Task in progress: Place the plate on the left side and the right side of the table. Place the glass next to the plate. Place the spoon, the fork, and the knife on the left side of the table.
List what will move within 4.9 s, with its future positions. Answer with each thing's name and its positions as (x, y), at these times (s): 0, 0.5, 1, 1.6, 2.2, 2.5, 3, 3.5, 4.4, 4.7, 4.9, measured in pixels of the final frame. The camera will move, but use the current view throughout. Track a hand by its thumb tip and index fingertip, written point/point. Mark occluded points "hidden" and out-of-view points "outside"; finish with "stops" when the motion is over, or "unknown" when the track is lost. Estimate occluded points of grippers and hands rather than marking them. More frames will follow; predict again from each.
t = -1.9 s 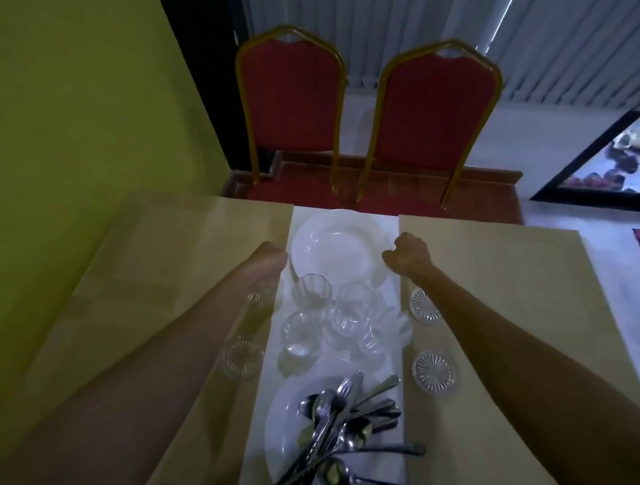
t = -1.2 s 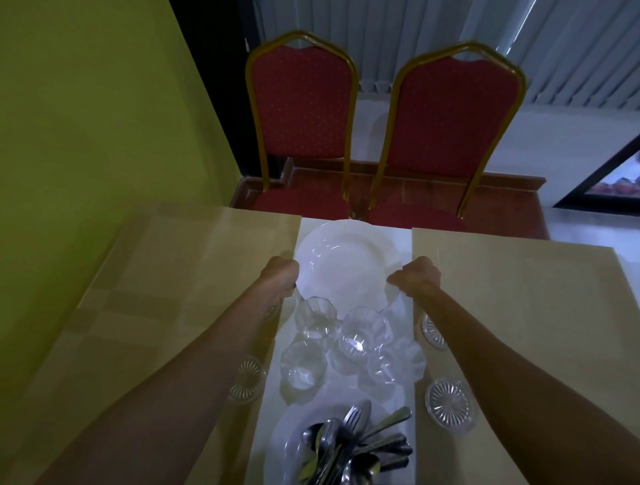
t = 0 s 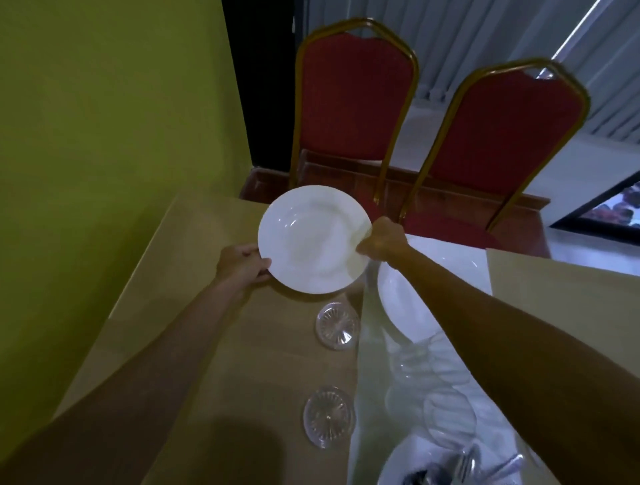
tall clear drinking glass: (430, 360) (430, 360) (430, 360) (424, 342) (347, 306) (343, 310) stops
left hand: (268, 262)/(267, 247) (263, 272)/(264, 280) (333, 306)/(332, 294) (416, 371)/(408, 327) (367, 329)/(351, 281) (356, 335)/(345, 290) (355, 360)/(321, 303) (385, 469)/(373, 452) outside outside outside
right hand: (359, 248)/(370, 238) (351, 258)/(377, 232) (405, 281)/(420, 278) (456, 323)/(458, 333) (375, 286)/(375, 286) (369, 293)/(371, 295) (380, 284)/(402, 303) (505, 363)/(482, 347) outside outside outside

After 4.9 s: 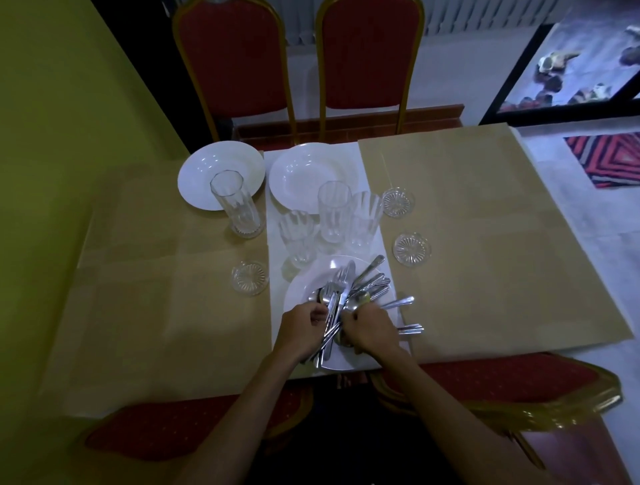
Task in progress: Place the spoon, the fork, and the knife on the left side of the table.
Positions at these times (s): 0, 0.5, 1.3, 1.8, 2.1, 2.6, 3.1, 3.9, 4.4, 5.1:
metal spoon: (337, 326) (336, 327) (331, 322) (313, 321) (278, 317) (194, 289) (105, 245) (124, 207) stops
left hand: (322, 322)/(329, 311) (322, 321)/(327, 312) (318, 314)/(326, 314) (316, 308)/(318, 317) (273, 298)/(275, 302) (180, 268)/(178, 264) (74, 253)/(78, 237) (91, 216)/(104, 211) (107, 227)/(105, 216) (106, 228)/(102, 214)
right hand: (343, 311)/(351, 334) (342, 317)/(344, 342) (335, 321)/(334, 339) (313, 322)/(317, 336) (282, 317)/(281, 328) (195, 288)/(198, 297) (126, 244)/(133, 248) (124, 206)/(118, 211) (122, 202)/(125, 205) (115, 198)/(124, 203)

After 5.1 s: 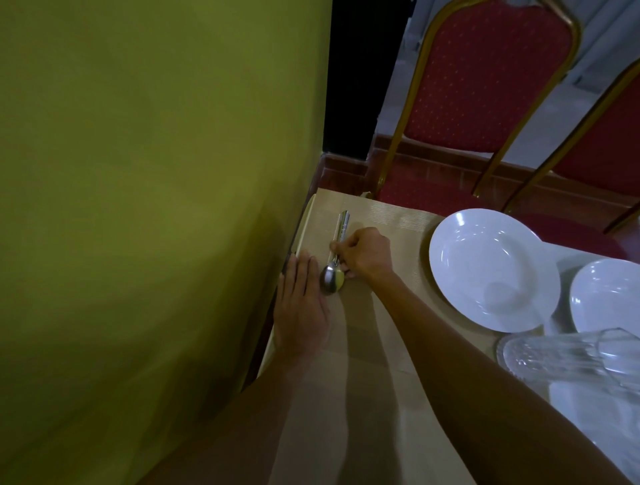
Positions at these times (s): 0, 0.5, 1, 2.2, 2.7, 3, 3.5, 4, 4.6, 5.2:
left hand: (318, 289)/(311, 261) (317, 290)/(311, 264) (311, 317)/(305, 290) outside outside outside outside outside outside outside
right hand: (330, 243)/(340, 253) (333, 233)/(342, 255) (403, 316)/(397, 325) outside outside outside outside outside outside outside

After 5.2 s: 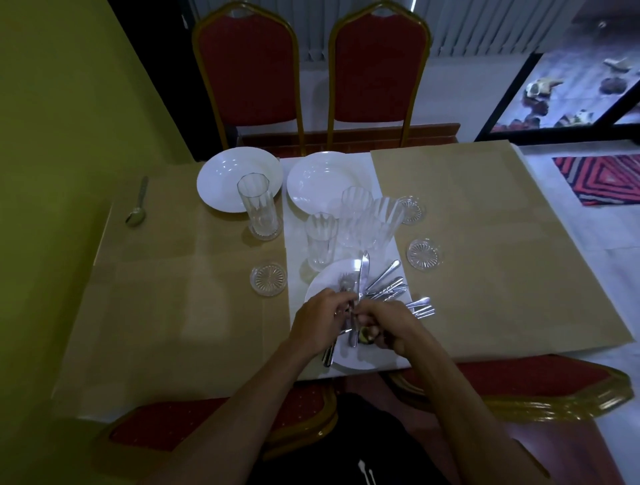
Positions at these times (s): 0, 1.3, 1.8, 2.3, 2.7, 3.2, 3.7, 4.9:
metal fork: (352, 315) (170, 244) (168, 206) stops
left hand: (347, 310)/(360, 296) (167, 234)/(171, 246) (157, 241)/(150, 228) (154, 239)/(147, 226) (154, 239)/(146, 225) (153, 256)/(156, 240) (243, 286)/(255, 275) (274, 306)/(277, 317)
right hand: (355, 312)/(363, 317) (174, 249)/(174, 249) (172, 208)/(174, 203) (165, 203)/(170, 210) (167, 204)/(171, 209) (178, 234)/(179, 237) (276, 272)/(273, 278) (304, 296)/(301, 289)

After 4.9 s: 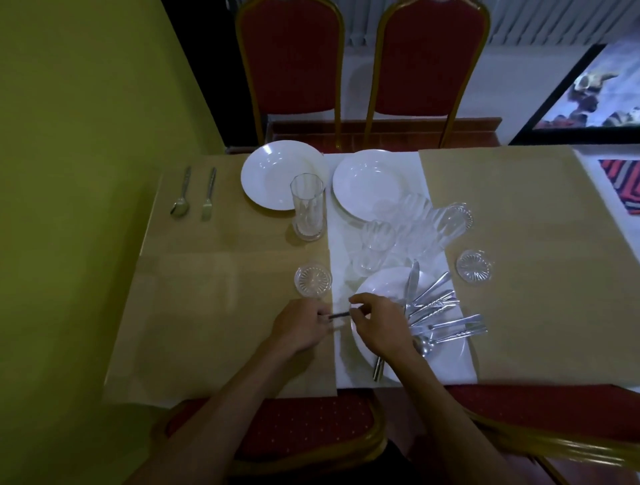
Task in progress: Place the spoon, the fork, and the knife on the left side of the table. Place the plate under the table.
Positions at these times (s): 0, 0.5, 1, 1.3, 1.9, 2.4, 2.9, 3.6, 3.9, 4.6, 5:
metal table knife: (350, 313) (278, 295) (221, 246) (214, 218) (223, 197) (225, 192) (228, 194) stops
left hand: (323, 316)/(327, 327) (252, 268)/(248, 266) (197, 222)/(199, 230) (182, 243)/(186, 236) (191, 249)/(186, 229) (191, 248)/(186, 229) (190, 247)/(186, 228) (195, 251)/(188, 232) (215, 262)/(207, 253) (338, 235)/(340, 237) (352, 197)/(355, 206)
right hand: (355, 308)/(350, 299) (280, 297)/(281, 302) (215, 247)/(221, 246) (205, 221)/(213, 219) (213, 197)/(218, 195) (219, 207)/(230, 204) (223, 212)/(232, 215) (226, 254)/(225, 252) (246, 249)/(244, 251) (434, 159)/(430, 163) (443, 162)/(441, 173)

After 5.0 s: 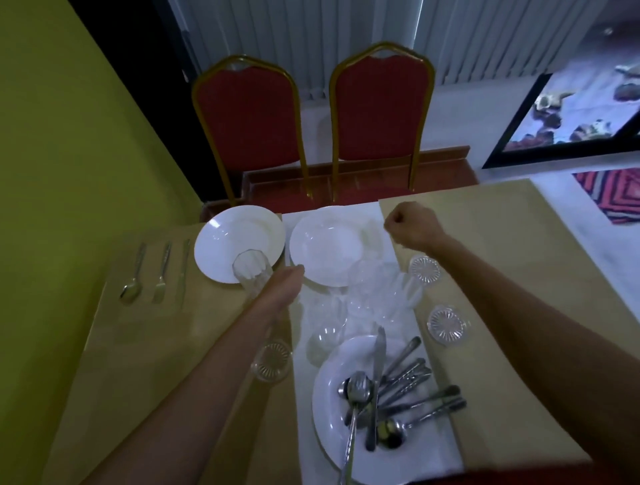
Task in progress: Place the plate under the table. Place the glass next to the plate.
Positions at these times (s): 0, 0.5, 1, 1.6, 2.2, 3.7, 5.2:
white deep plate: (335, 245) (335, 246) (337, 240) (326, 185) (146, 391) (232, 443) (236, 443)
left hand: (302, 268)/(305, 280) (308, 263)/(309, 265) (313, 257)/(307, 260) (293, 238)/(285, 213) (65, 410)/(81, 396) (172, 480)/(187, 471) (245, 344)/(245, 355)
right hand: (392, 224)/(393, 234) (372, 236)/(381, 224) (375, 238)/(381, 240) (384, 199)/(379, 205) (198, 387)/(198, 383) (289, 433)/(298, 424) (284, 345)/(288, 345)

